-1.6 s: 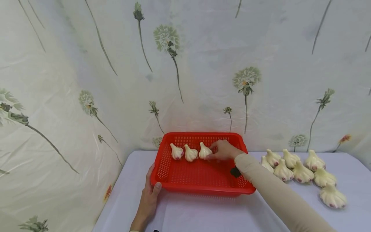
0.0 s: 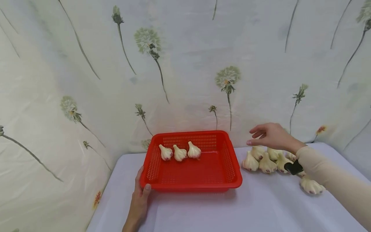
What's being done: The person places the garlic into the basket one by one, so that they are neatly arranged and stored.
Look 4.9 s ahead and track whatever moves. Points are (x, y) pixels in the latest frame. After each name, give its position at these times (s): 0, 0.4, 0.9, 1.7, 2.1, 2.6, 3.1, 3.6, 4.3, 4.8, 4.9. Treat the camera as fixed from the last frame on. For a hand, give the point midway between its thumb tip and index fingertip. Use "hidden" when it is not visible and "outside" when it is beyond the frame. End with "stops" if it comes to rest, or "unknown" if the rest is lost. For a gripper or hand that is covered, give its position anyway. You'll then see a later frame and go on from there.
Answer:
white garlic bulb: (312, 186) (312, 186) (312, 186) (311, 185) (312, 185) (312, 187) (311, 186) (299, 173) (250, 145) (232, 134) (229, 134)
right hand: (254, 138) (290, 152) (311, 170) (313, 181) (314, 182) (313, 182) (312, 182) (303, 170) (256, 144) (239, 133) (236, 132)

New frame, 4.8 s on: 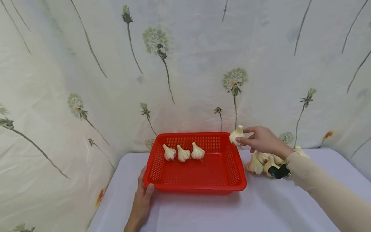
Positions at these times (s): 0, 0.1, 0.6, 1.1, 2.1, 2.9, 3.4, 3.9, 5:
white garlic bulb: (237, 137) (234, 136) (218, 138) (213, 140) (212, 153) stops
right hand: (244, 135) (241, 135) (226, 137) (220, 139) (219, 149) (218, 153) (217, 154) (216, 154) (257, 156)

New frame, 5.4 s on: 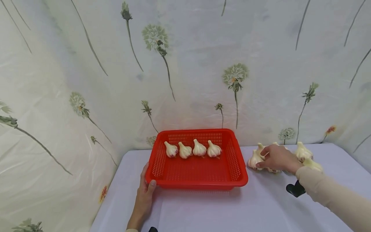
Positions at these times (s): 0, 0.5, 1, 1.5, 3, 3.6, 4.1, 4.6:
white garlic bulb: (256, 162) (254, 162) (254, 162) (253, 162) (252, 164) (255, 144) (246, 131) (220, 132)
right hand: (263, 160) (260, 161) (258, 162) (258, 165) (257, 163) (259, 146) (250, 132) (225, 134)

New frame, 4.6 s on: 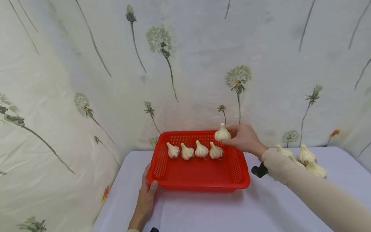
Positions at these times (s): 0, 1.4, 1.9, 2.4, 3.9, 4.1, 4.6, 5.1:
white garlic bulb: (223, 134) (182, 147) (176, 155) (172, 160) (171, 162) stops
right hand: (227, 135) (189, 147) (182, 154) (178, 159) (180, 160) (181, 160) (180, 157) (198, 142)

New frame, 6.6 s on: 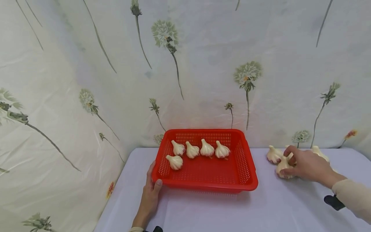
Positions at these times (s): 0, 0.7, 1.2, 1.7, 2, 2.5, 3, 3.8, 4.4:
white garlic bulb: (285, 169) (284, 170) (284, 171) (283, 168) (283, 156) (264, 144) (249, 134) (212, 133) (198, 148)
right hand: (286, 165) (285, 170) (285, 174) (285, 171) (284, 155) (267, 145) (252, 135) (216, 134) (203, 145)

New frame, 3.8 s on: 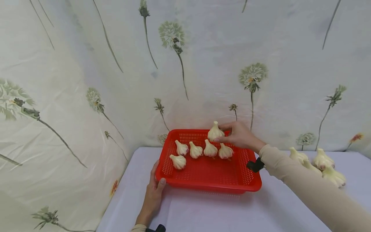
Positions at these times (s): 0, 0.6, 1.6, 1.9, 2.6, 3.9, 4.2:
white garlic bulb: (216, 133) (202, 148) (197, 160) stops
right hand: (220, 134) (207, 146) (203, 158) (203, 160) (204, 159) (218, 148) (251, 146)

